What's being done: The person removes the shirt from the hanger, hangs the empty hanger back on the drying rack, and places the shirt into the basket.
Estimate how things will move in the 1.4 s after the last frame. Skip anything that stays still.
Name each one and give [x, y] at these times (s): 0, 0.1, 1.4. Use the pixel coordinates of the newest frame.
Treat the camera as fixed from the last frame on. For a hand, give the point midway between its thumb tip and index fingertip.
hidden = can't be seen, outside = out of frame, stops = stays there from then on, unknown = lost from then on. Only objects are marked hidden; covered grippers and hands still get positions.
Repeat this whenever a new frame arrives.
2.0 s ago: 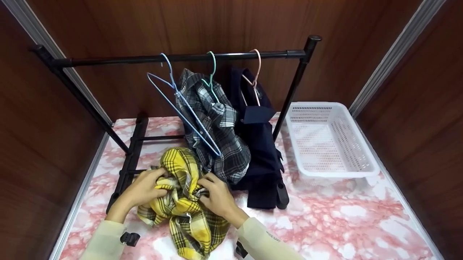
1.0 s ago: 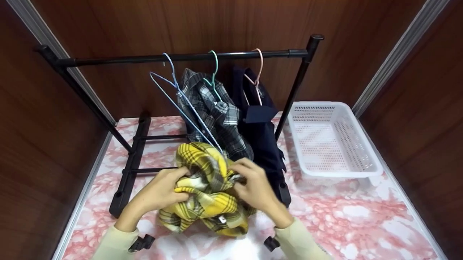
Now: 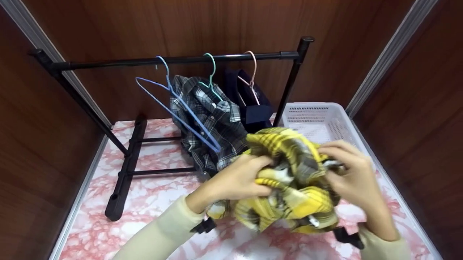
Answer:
yellow plaid shirt: [287, 181] [295, 178] [411, 58]
left hand: [276, 178] [283, 174] [390, 57]
right hand: [325, 157] [333, 153] [452, 37]

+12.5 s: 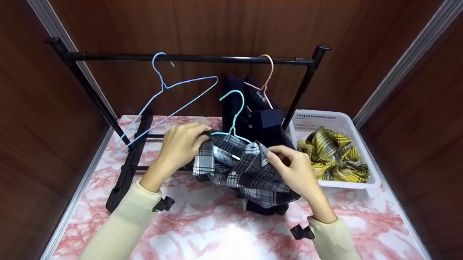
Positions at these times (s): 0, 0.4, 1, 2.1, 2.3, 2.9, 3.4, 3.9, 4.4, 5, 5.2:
gray plaid shirt: [240, 168] [241, 169] [236, 169] [231, 168] stops
teal wire hanger: [232, 139] [233, 140] [230, 140] [231, 139] [231, 139] [227, 140] [223, 140] [218, 139] [217, 138] stops
left hand: [212, 131] [213, 133] [217, 133] [232, 126] [231, 127] [227, 130] [223, 129] [218, 128] [216, 128] [213, 126] [212, 126]
right hand: [270, 151] [268, 154] [267, 153] [262, 153] [263, 152] [258, 155] [264, 160] [272, 162] [278, 163] [282, 165] [285, 167]

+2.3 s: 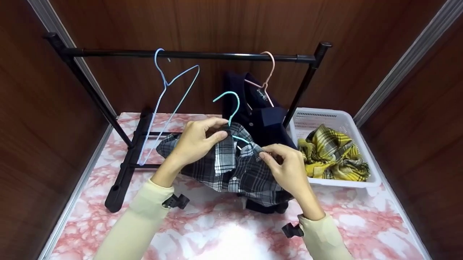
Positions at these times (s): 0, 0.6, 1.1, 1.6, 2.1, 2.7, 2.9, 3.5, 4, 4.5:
teal wire hanger: [231, 137] [227, 138] [224, 138] [219, 137] [217, 137] [214, 136] stops
left hand: [231, 125] [228, 128] [223, 128] [218, 126] [216, 126] [213, 124] stops
right hand: [263, 150] [258, 153] [265, 158] [272, 160] [278, 162] [283, 163] [285, 165] [290, 166] [285, 166] [274, 167]

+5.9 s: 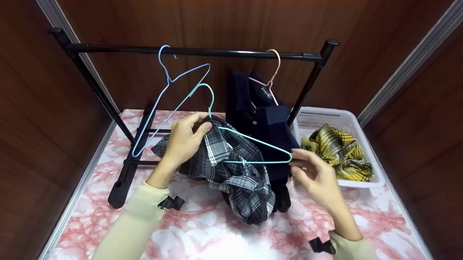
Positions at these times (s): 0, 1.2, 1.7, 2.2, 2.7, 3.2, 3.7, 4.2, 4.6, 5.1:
gray plaid shirt: [227, 168] [229, 175] [230, 175] [230, 176] [229, 176] [227, 177] [224, 177] [222, 178] [221, 180] [219, 181]
teal wire hanger: [220, 134] [228, 141] [231, 142] [232, 143] [234, 144] [241, 142] [249, 141] [255, 140] [259, 141] [266, 139]
left hand: [214, 117] [225, 124] [228, 125] [230, 126] [228, 127] [222, 128] [214, 129] [208, 130] [201, 134] [196, 138]
right hand: [296, 158] [257, 141] [253, 141] [254, 142] [261, 141] [270, 140] [278, 141] [285, 140] [289, 141] [296, 141]

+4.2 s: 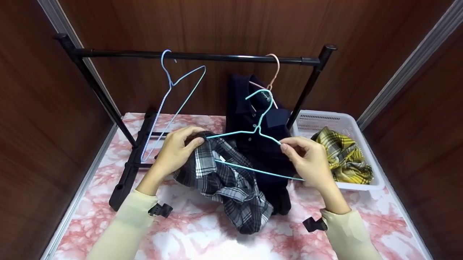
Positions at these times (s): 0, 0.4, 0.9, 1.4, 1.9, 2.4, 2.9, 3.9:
teal wire hanger: [255, 143] [259, 144] [265, 142] [268, 139] stops
left hand: [208, 133] [201, 136] [196, 141] [200, 152] [198, 158] [201, 156] [213, 141] [148, 49]
right hand: [285, 143] [288, 144] [295, 144] stops

